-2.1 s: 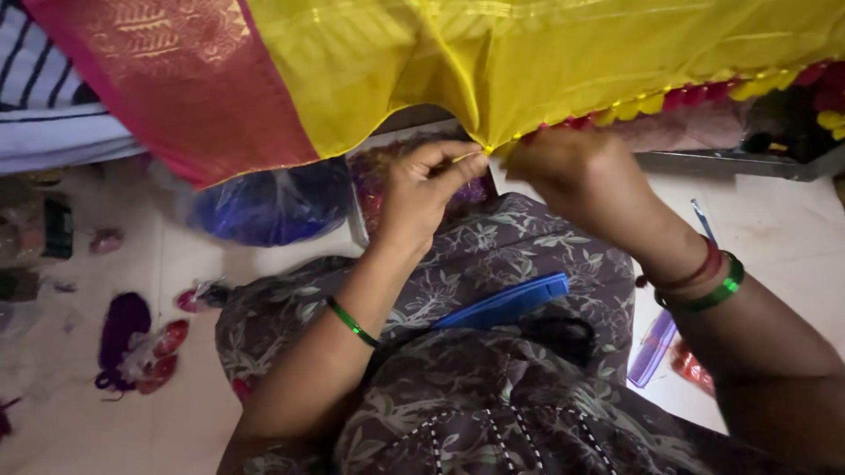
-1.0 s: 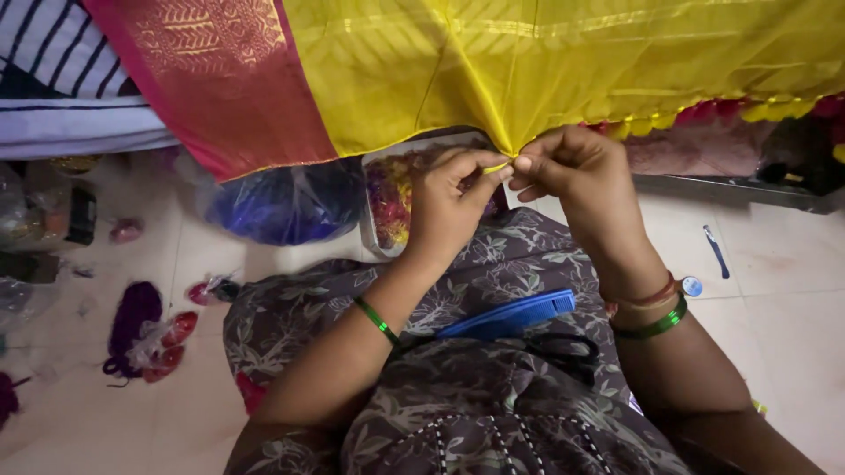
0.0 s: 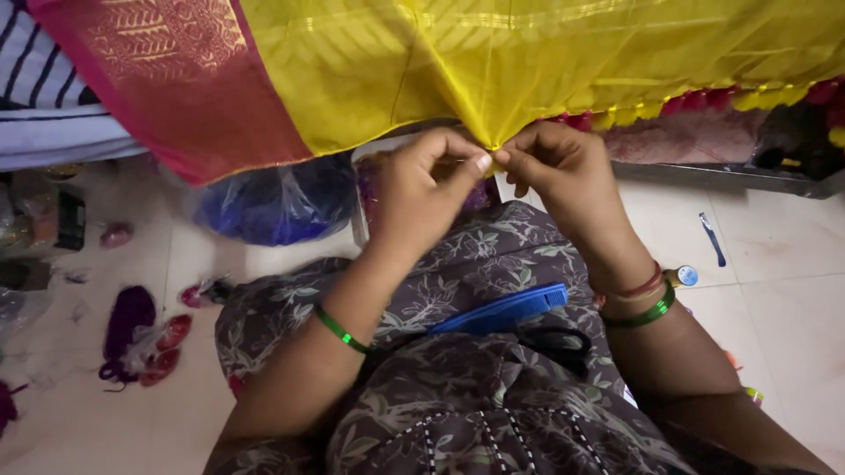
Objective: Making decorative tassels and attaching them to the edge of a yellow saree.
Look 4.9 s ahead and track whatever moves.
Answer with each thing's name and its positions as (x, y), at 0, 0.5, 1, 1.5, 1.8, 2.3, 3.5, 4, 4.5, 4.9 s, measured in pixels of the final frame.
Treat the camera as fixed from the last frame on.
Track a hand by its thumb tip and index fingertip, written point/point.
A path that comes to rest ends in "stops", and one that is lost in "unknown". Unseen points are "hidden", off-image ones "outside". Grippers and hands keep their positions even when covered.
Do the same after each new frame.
yellow saree with pink border: (446, 63) (439, 65) (440, 69) (438, 67) (442, 74) (439, 78) (432, 72) (426, 71) (415, 64) (412, 66)
sewing needle: hidden hidden hidden hidden hidden hidden hidden hidden (477, 151) (481, 170)
left hand: (485, 163)/(479, 159) (495, 171)/(492, 162) (487, 164)/(488, 161) (491, 163)/(488, 165) (497, 187)/(491, 184) (482, 168)/(491, 144) (470, 161)/(464, 154) (459, 161)/(467, 151) (464, 147)/(453, 151) (493, 174)/(491, 164)
right hand: (503, 157)/(502, 157) (513, 172)/(514, 162) (506, 165)/(498, 143) (509, 164)/(509, 153) (518, 123)/(524, 120) (506, 170)/(507, 163) (506, 167)/(507, 163) (505, 166)/(494, 154) (509, 162)/(498, 152) (501, 193)/(502, 176)

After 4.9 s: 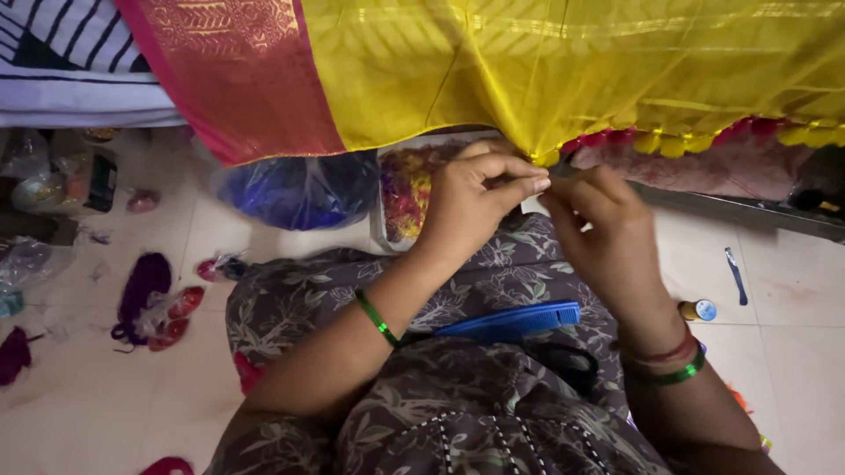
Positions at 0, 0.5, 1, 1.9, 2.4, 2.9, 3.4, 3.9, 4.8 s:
yellow saree with pink border: (475, 66) (482, 71) (492, 68) (500, 63) (499, 65) (509, 67) (504, 66) (487, 72) (476, 66)
black-handled scissors: (557, 360) (557, 360) (557, 360) (557, 360) (557, 360) (557, 360) (588, 365) (615, 320) (646, 240)
sewing needle: (529, 177) (531, 200) hidden hidden (532, 213) (525, 195) (517, 176) (509, 157) (509, 186)
small yellow tassel: hidden hidden hidden hidden (544, 180) (542, 163) (537, 145) (523, 155) (513, 155)
left hand: (541, 182)/(539, 173) (538, 173)/(533, 170) (529, 172)/(521, 166) (547, 172)/(541, 166) (511, 153)/(508, 154) (520, 182)/(512, 180) (523, 153)/(516, 155) (497, 164)/(495, 167) (493, 180)/(500, 153)
right hand: (546, 202)/(550, 186) (550, 174)/(569, 138) (544, 169)/(539, 149) (562, 177)/(569, 169) (576, 176)/(590, 176) (549, 305)/(547, 293) (617, 405)/(615, 372) (616, 365)/(622, 363) (667, 310)/(686, 268)

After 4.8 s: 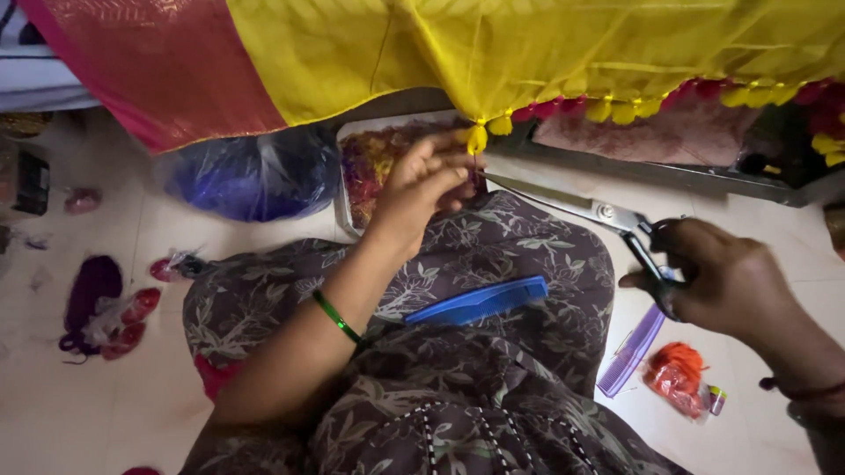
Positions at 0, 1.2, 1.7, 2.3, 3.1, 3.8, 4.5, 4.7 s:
yellow saree with pink border: (433, 47) (426, 61) (446, 58) (446, 58) (446, 58) (446, 58) (482, 64) (473, 79)
black-handled scissors: (614, 218) (600, 193) (547, 294) (556, 276) (548, 272) (539, 305) (532, 303) (532, 303)
sewing needle: (475, 172) (462, 180) (463, 175) (464, 169) (468, 175) hidden hidden (720, 329)
small yellow tassel: (477, 139) (478, 156) (490, 141) stops
left hand: (459, 166)/(465, 137) (461, 187)/(445, 190) (432, 194)/(428, 193) (460, 192)/(464, 154) (467, 195)/(472, 162) (502, 227)/(506, 225) (294, 126)/(297, 108) (235, 131)/(252, 103)
right hand: (637, 284)/(653, 241) (669, 236)/(685, 208) (574, 318)/(563, 299) (556, 325)/(558, 294) (544, 309)/(545, 294) (529, 302)/(522, 277) (684, 267)/(688, 266) (716, 331)/(717, 334)

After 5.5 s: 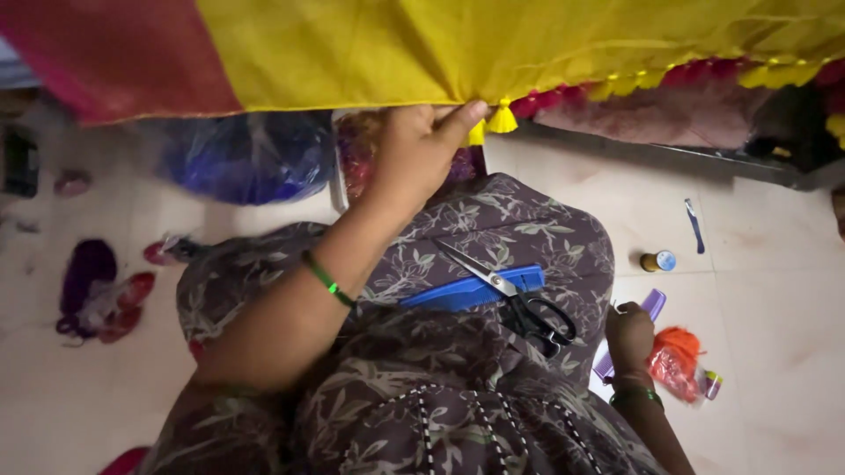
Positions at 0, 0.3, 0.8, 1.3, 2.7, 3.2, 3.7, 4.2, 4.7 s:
yellow saree with pink border: (416, 50) (430, 42) (430, 44) (411, 54) (420, 45) (413, 42) (413, 46) (425, 27) (428, 41)
black-handled scissors: (512, 293) (512, 293) (577, 309) (671, 213) (682, 172) (612, 148) (603, 152) (594, 262) (534, 339)
small yellow tassel: (475, 132) (486, 122) (487, 135) (475, 151) (477, 129) (472, 125) (476, 127) (478, 102) (484, 119)
left hand: (481, 110)/(485, 98) (489, 98)/(494, 86) (516, 106)/(525, 109) (512, 127)/(516, 119) (484, 143)/(495, 145) (470, 144)/(485, 149) (472, 145)/(484, 151) (460, 124)/(451, 91) (462, 89)/(495, 98)
right hand: (610, 304)/(618, 310) (564, 294)/(563, 282) (599, 347)/(587, 314) (717, 289)/(722, 251) (748, 243)/(755, 186) (644, 223)/(658, 166) (634, 219)/(643, 171) (606, 296)/(596, 268) (560, 366)/(532, 342)

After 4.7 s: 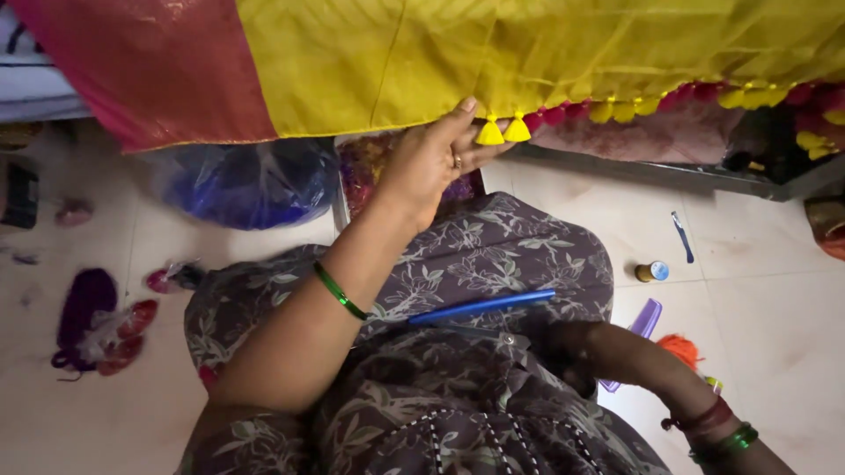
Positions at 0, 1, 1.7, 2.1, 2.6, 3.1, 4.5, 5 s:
yellow saree with pink border: (436, 61) hidden hidden hidden hidden hidden (311, 81) hidden
black-handled scissors: (541, 346) hidden (570, 352) stops
blue comb: (482, 306) (466, 316) (490, 246) (467, 326) (475, 326) (475, 326) (478, 319) (505, 329)
pink thread bundle on a needle: (207, 376) (207, 376) (242, 376) (289, 349) (474, 306) (607, 268) (253, 297) (248, 294)
left hand: (470, 105)/(499, 113) (301, 236)/(300, 218) (334, 360)/(333, 348) (374, 325)/(373, 322) (505, 308)/(502, 287) (437, 286)/(429, 286) (250, 239)/(259, 246) (495, 311)/(495, 288)
right hand: (568, 372)/(540, 348) (514, 320)/(514, 303) (502, 276)/(514, 268) (511, 315)/(514, 297) (514, 305)/(511, 295) (751, 271)/(740, 272) (532, 295)/(527, 289) (759, 464)/(759, 457)

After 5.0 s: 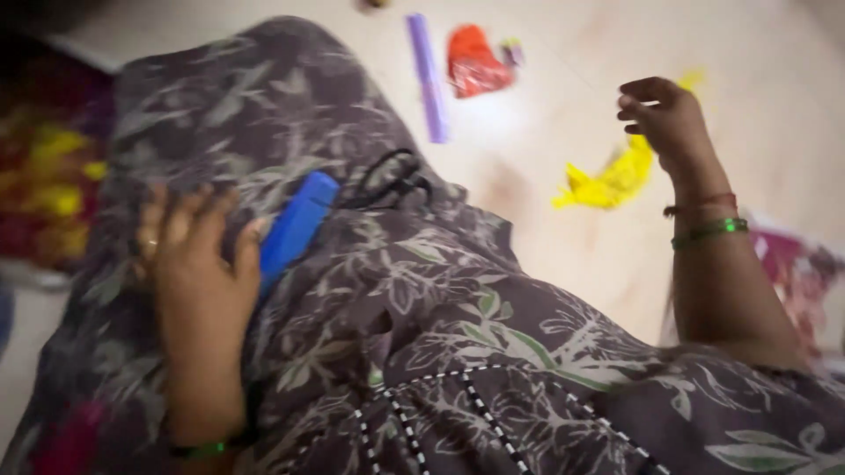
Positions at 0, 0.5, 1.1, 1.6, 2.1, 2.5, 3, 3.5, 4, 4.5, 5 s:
blue comb: (293, 231) (317, 195) (315, 195) (317, 184) (236, 249) stops
yellow thread skein: (623, 172) (636, 140) (634, 147) (452, 97) (283, 198) (244, 133) (170, 183) (151, 221) (152, 227) (156, 228) (173, 236)
left hand: (259, 227)/(233, 198) (320, 202)/(300, 176) (327, 203)/(308, 176) (362, 195)/(335, 130) (196, 257)/(194, 235) (107, 259)/(95, 249) (93, 278)/(79, 259) (105, 278)/(61, 271) (108, 286)/(73, 279) (113, 279)/(97, 268) (109, 292)/(97, 280)
right hand: (623, 101)/(620, 91) (578, 170)/(591, 170) (573, 180)/(579, 176) (457, 102)/(461, 92) (317, 213)/(282, 189) outside (157, 228)/(106, 215) (135, 260)/(82, 233) (128, 282)/(96, 277) (129, 255)/(111, 241) (157, 270)/(134, 258)

